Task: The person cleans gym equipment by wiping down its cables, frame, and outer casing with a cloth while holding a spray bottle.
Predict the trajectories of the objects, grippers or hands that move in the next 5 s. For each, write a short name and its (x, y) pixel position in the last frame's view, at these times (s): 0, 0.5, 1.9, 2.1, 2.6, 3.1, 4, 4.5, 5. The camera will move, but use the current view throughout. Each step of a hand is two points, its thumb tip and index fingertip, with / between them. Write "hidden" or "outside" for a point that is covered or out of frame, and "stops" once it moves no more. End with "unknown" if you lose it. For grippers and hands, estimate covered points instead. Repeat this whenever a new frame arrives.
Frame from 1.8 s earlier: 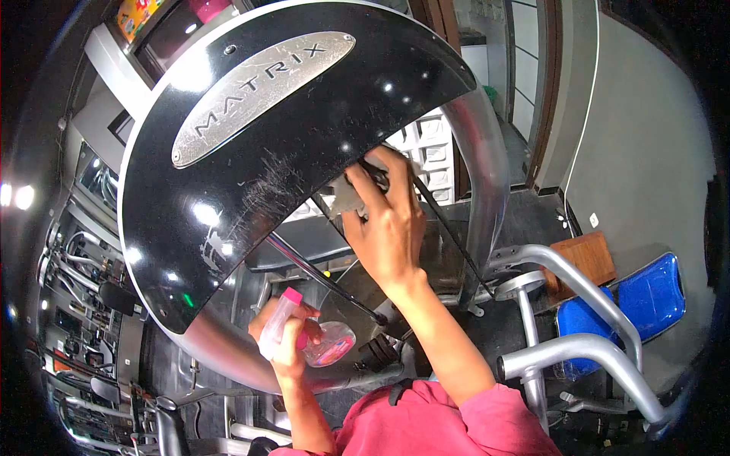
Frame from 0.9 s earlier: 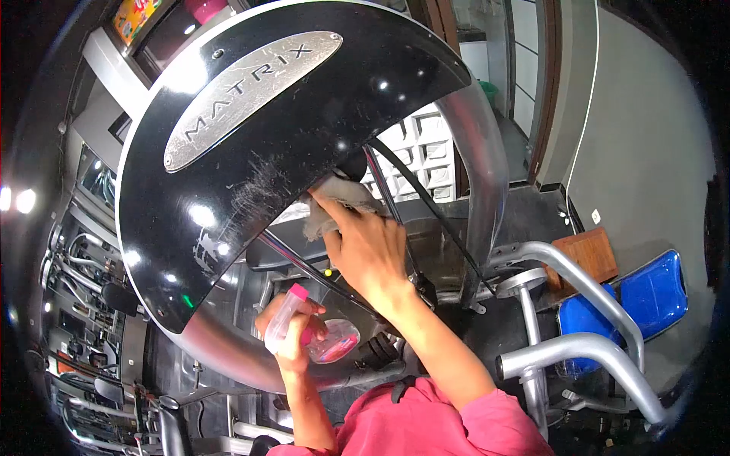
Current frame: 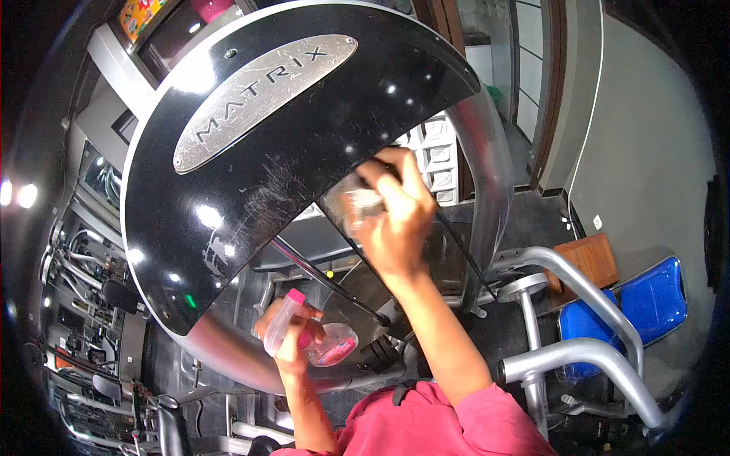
clear spray bottle with pink nozzle: (315, 336) (316, 334) (333, 316) (338, 314) (344, 314) (360, 310) (366, 306) (371, 308) (383, 312)
gray cleaning cloth: (356, 205) (376, 213) (388, 192) (394, 199) (395, 201) (390, 175) (403, 232) (398, 202) (409, 255)
left hand: (297, 314)/(307, 310) (297, 312)/(308, 310) (320, 292)/(326, 298) (325, 288)/(330, 295) (333, 288)/(337, 295) (359, 286)/(361, 295) (365, 281)/(368, 291) (374, 285)/(374, 291) (381, 293)/(384, 296)
right hand: (353, 193)/(351, 159) (370, 216)/(371, 189) (371, 192)/(393, 182) (378, 199)/(397, 191) (381, 202)/(393, 191) (365, 191)/(384, 185) (391, 222)/(401, 216) (384, 204)/(396, 194) (400, 258)/(415, 254)

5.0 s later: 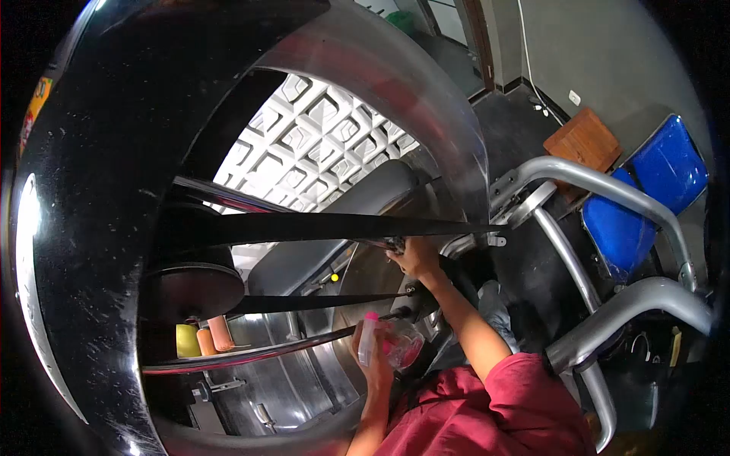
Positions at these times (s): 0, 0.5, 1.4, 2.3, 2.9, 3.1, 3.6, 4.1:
clear spray bottle with pink nozzle: (390, 342) (401, 343) (401, 340) (367, 353) (307, 374) (307, 370) (292, 367) (317, 413)
gray cleaning cloth: (394, 244) (403, 252) (417, 268) (354, 265) (341, 292) (337, 299) (341, 297) (344, 296)
left hand: (377, 325)/(383, 321) (392, 323)/(395, 320) (389, 320)/(392, 322) (344, 337)/(357, 334) (301, 356)/(306, 365) (299, 356)/(298, 349) (282, 350)/(283, 347) (301, 390)/(305, 387)
right hand: (386, 252)/(400, 238) (391, 254)/(404, 238) (410, 263)/(420, 247) (353, 269)/(352, 258) (317, 314)/(313, 287) (304, 320)/(309, 291) (306, 315)/(310, 291) (325, 282)/(325, 272)

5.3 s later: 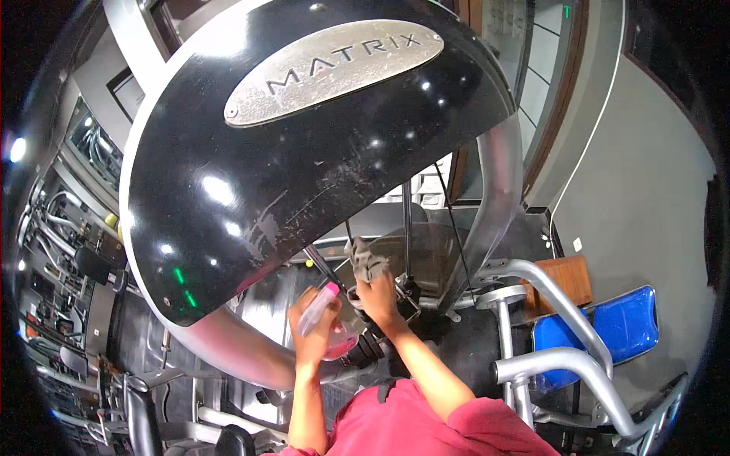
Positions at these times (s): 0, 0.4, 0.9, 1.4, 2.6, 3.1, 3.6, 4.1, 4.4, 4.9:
clear spray bottle with pink nozzle: (326, 323) (338, 322) (337, 331) (343, 318) (358, 322) (358, 323) (360, 326) (363, 325) (369, 324) (370, 323)
gray cleaning cloth: (366, 264) (355, 240) (361, 255) (372, 273) (375, 273) (377, 299) (378, 294) (379, 287) (381, 299) (382, 302)
left hand: (333, 302)/(335, 305) (344, 298)/(344, 302) (342, 309)/(341, 312) (350, 295)/(349, 299) (356, 296)/(355, 297) (358, 300)/(354, 295) (361, 302)/(357, 301) (370, 308)/(364, 307) (373, 307)/(370, 308) (373, 307)/(371, 312)
right hand: (353, 263)/(355, 260) (350, 253)/(356, 245) (349, 256)/(357, 250) (367, 268)/(370, 264) (372, 283)/(372, 274) (378, 291)/(379, 288) (372, 295)/(373, 286) (376, 287)/(376, 284) (381, 302)/(385, 301) (381, 293)/(382, 292)

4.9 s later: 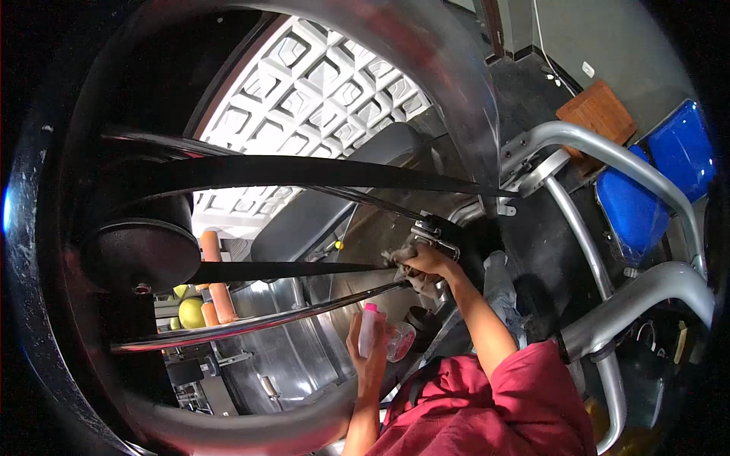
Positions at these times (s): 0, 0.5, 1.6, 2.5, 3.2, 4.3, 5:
clear spray bottle with pink nozzle: (386, 335) (383, 338) (340, 353) (305, 412) (307, 420) (290, 429) (285, 447)
gray cleaning cloth: (411, 267) (405, 283) (372, 276) (304, 279) (308, 277) (349, 324) (206, 360)
left hand: (379, 316)/(382, 319) (370, 318)/(374, 317) (318, 336)/(329, 334) (282, 397)/(298, 390) (282, 402)/(300, 397) (242, 412)/(251, 397) (246, 442)/(267, 420)
right hand: (402, 259)/(405, 254) (410, 260)/(404, 261) (373, 282)/(362, 257) (302, 246)/(278, 257) (314, 249)/(290, 257) (327, 317)/(327, 299) (194, 360)/(162, 338)

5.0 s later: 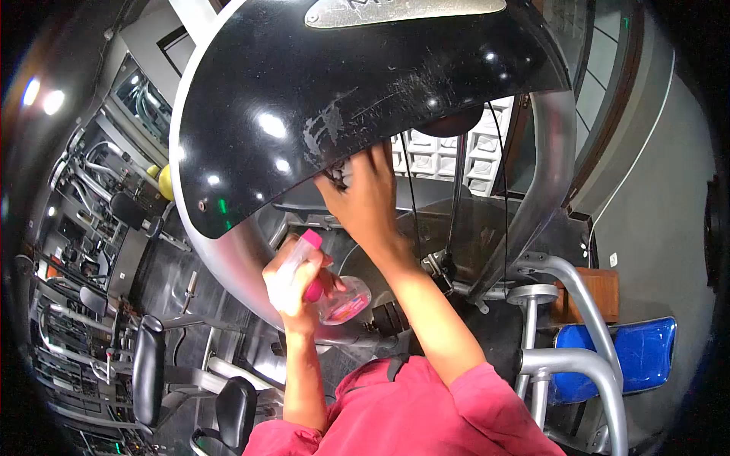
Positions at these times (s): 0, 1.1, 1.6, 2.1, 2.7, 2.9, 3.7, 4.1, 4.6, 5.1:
clear spray bottle with pink nozzle: (326, 288) (351, 291) (345, 289) (349, 292) (362, 298) (362, 299) (368, 314) (370, 327) (355, 348) (369, 335)
gray cleaning cloth: (341, 174) (373, 222) (356, 195) (359, 194) (364, 215) (362, 211) (372, 235) (401, 270) (375, 237) (389, 269)
left hand: (309, 254)/(325, 258) (340, 262)/(349, 267) (331, 258)/(339, 266) (341, 263)/(346, 270) (359, 266)/(361, 275) (361, 269)/(361, 276) (371, 291)/(372, 295) (379, 305)/(380, 309) (369, 340)/(367, 338) (381, 320)/(378, 319)
right hand: (319, 168)/(339, 130) (356, 229)/(368, 201) (332, 194)/(359, 158) (336, 194)/(358, 160) (353, 221)/(373, 195) (350, 220)/(372, 192) (364, 237)/(379, 216) (395, 260)/(403, 255) (366, 237)/(386, 215) (387, 272)/(397, 260)

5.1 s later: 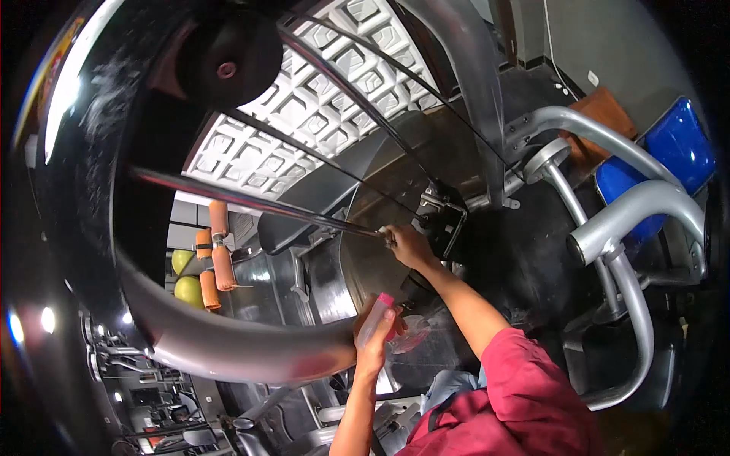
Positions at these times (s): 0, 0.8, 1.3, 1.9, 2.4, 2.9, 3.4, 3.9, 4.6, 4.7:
clear spray bottle with pink nozzle: (392, 327) (397, 314) (397, 313) (398, 308) (396, 312) (397, 321) (406, 346) (379, 402) (339, 423) (342, 416)
gray cleaning cloth: (389, 238) (393, 236) (375, 237) (372, 233) (398, 246) (418, 246) (468, 301) (457, 308) (414, 401) (419, 407)
left hand: (391, 306)/(394, 303) (395, 299)/(395, 304) (396, 301)/(393, 299) (396, 296)/(393, 303) (396, 293)/(396, 300) (394, 293)/(400, 295) (410, 312)/(421, 309) (378, 382)/(386, 379) (341, 418)/(343, 414) (345, 410)/(346, 409)
right hand: (389, 243)/(389, 225) (387, 246)/(391, 226) (368, 247)/(374, 226) (363, 242)/(368, 228) (394, 246)/(393, 234) (427, 212)/(414, 217) (486, 282)/(464, 274) (460, 300)/(455, 289) (431, 388)/(407, 377) (435, 395)/(412, 385)

